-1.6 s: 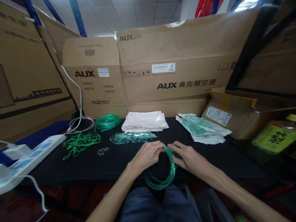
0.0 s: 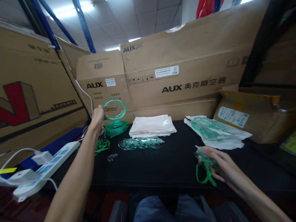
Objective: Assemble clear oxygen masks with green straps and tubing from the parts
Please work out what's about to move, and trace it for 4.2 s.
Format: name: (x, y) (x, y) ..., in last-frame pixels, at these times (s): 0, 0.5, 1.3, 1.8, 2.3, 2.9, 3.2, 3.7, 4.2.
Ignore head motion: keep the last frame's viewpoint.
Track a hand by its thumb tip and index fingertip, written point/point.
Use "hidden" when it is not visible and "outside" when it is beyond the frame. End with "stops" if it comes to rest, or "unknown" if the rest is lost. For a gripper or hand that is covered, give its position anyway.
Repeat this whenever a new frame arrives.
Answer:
coiled green tubing: (114, 110) (117, 126) hidden hidden hidden hidden hidden hidden hidden
clear oxygen mask: (206, 157) (205, 157) (176, 154) (173, 158) (175, 160) (176, 157) (172, 159) (177, 156) (175, 157)
green elastic strap: (204, 173) (204, 172) (174, 170) (171, 174) (168, 172) (173, 172) (166, 181) (168, 175) (170, 173)
left hand: (107, 104)/(109, 106) (113, 121)/(109, 118) (170, 162)/(170, 159) (168, 162)/(169, 166) (171, 168)/(172, 167) (165, 175)/(167, 180) (170, 169)/(167, 173) (168, 164)/(161, 170) (169, 167)/(169, 166)
right hand: (201, 148)/(196, 153) (201, 149)/(197, 154) (176, 152)/(172, 150) (173, 164)/(167, 150) (173, 165)/(168, 159) (176, 161)/(171, 157) (175, 167)/(167, 161) (176, 160)/(173, 154) (175, 164)/(173, 154)

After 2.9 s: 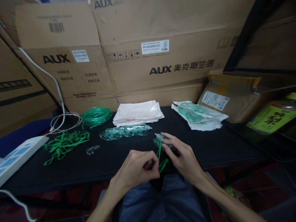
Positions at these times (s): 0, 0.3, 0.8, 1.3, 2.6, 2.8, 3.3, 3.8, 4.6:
clear oxygen mask: (163, 143) (160, 145) (164, 142) (163, 143) (162, 149) (162, 148) (164, 147) (164, 148) (170, 142)
green elastic strap: (160, 158) (153, 168) (155, 162) (157, 159) (158, 168) (158, 168) (158, 170) (157, 164) (158, 175)
left hand: (152, 162)/(154, 166) (157, 155)/(155, 159) (155, 150)/(148, 158) (157, 153)/(156, 152) (154, 154)/(151, 161) (154, 154)/(150, 161) (154, 156)/(152, 162) (157, 152)/(156, 150) (155, 159)/(155, 164)
right hand: (163, 147)/(159, 144) (162, 153)/(155, 148) (164, 146)/(161, 140) (162, 150)/(160, 141) (163, 153)/(157, 144) (162, 152)/(157, 143) (165, 151)/(159, 141) (163, 151)/(159, 142) (169, 146)/(166, 135)

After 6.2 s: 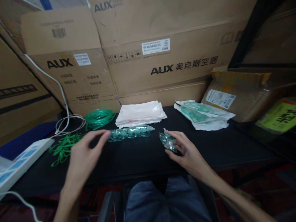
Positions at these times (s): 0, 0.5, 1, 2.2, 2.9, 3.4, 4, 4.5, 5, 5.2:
clear oxygen mask: (169, 142) (163, 143) (161, 152) (165, 153) (170, 151) (169, 152) (168, 156) (170, 150) (170, 153) (169, 155)
metal nose clip: hidden (166, 151) (160, 159) (161, 153) (163, 149) (162, 148) (162, 150) (160, 149) (161, 151) (159, 152)
left hand: (111, 135)/(110, 134) (165, 153)/(167, 148) (154, 151)/(161, 157) (159, 153)/(161, 150) (163, 153)/(165, 154) (163, 153)/(165, 157) (162, 153)/(164, 146) (163, 154)/(164, 147) (163, 156)/(164, 146) (161, 156)/(162, 147)
right hand: (168, 150)/(165, 133) (168, 158)/(161, 133) (164, 159)/(160, 143) (165, 155)/(162, 151) (167, 151)/(162, 147) (167, 151)/(160, 146) (166, 150)/(160, 153) (165, 155)/(163, 147) (164, 154)/(163, 152) (163, 156)/(163, 154)

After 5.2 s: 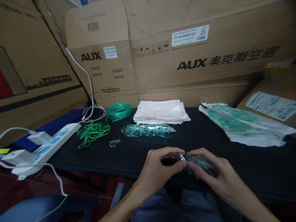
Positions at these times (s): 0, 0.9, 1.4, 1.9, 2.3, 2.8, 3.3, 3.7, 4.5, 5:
clear oxygen mask: (195, 164) (190, 166) (191, 130) (175, 125) (171, 130) (168, 130) (167, 129) (168, 129) (176, 128) hidden
metal nose clip: (182, 158) (114, 145) hidden hidden hidden hidden hidden hidden hidden hidden
left hand: (185, 163)/(186, 152) (122, 146)/(123, 140) (156, 127)/(157, 123) (163, 126)/(162, 121) (162, 130)/(162, 125) (162, 130)/(161, 128) (161, 130)/(159, 127) (162, 129)/(159, 127) (166, 118)/(164, 120) (231, 155)/(228, 156)
right hand: (187, 163)/(186, 160) (184, 164)/(181, 160) (184, 137)/(184, 126) (174, 128)/(170, 120) (170, 133)/(164, 121) (169, 137)/(162, 120) (169, 136)/(164, 121) (167, 134)/(161, 122) (248, 111)/(233, 107) (275, 102)/(264, 103)

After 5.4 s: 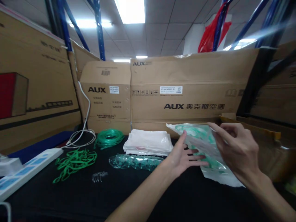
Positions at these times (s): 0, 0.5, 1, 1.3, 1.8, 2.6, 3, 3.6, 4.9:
clear and white packaging pouch: (199, 142) (158, 126) (166, 130) (168, 128) (170, 132) (147, 134) (154, 138) (150, 141) (151, 141)
coiled green tubing: (195, 134) (152, 121) (167, 130) (170, 131) (171, 133) (195, 137) (197, 134) (191, 137) (169, 203)
clear oxygen mask: hidden (164, 129) (178, 141) (181, 140) (181, 139) (202, 139) (204, 136) (201, 138) (181, 191)
green elastic strap: hidden (166, 135) (176, 144) (180, 143) (179, 143) (198, 139) (201, 135) (196, 134) (175, 200)
left hand: (184, 132)/(197, 141) (158, 124)/(159, 122) (164, 128)/(169, 129) (170, 134)/(173, 136) (166, 132)/(172, 136) (144, 133)/(146, 135) (149, 132)/(147, 136) (167, 140)/(153, 135) outside/(171, 208)
right hand: (215, 130)/(208, 125) (177, 138)/(179, 140) (177, 137)/(174, 136) (180, 136)/(180, 135) (180, 135)/(178, 133) (201, 131)/(202, 131) (204, 129)/(206, 131) (200, 129)/(197, 128) (179, 176)/(178, 169)

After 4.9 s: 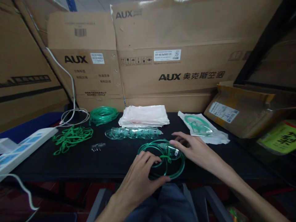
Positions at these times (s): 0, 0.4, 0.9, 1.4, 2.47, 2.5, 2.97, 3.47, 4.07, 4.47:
coiled green tubing: (161, 160) (158, 160) (162, 163) (164, 165) (166, 169) (165, 169) (163, 162) (160, 162) (159, 166) (157, 163)
clear oxygen mask: (172, 151) (171, 148) (173, 152) (173, 149) (174, 146) (175, 147) (191, 136) (190, 143) stops
green elastic strap: (166, 158) (165, 158) (169, 164) (170, 163) (175, 161) (176, 158) (184, 147) (186, 149) stops
left hand: (167, 180)/(162, 163) (163, 173)/(162, 167) (162, 164)/(156, 163) (162, 151)/(164, 149) (159, 148)/(164, 149) (159, 147)/(163, 149) (161, 146)/(164, 141) (144, 154)/(138, 144) (145, 156)/(147, 154) (150, 155)/(148, 146)
right hand: (170, 140)/(170, 136) (164, 151)/(163, 142) (164, 153)/(165, 150) (165, 152)/(162, 149) (167, 148)/(171, 155) (169, 146)/(174, 155) (184, 136)/(182, 131) unknown

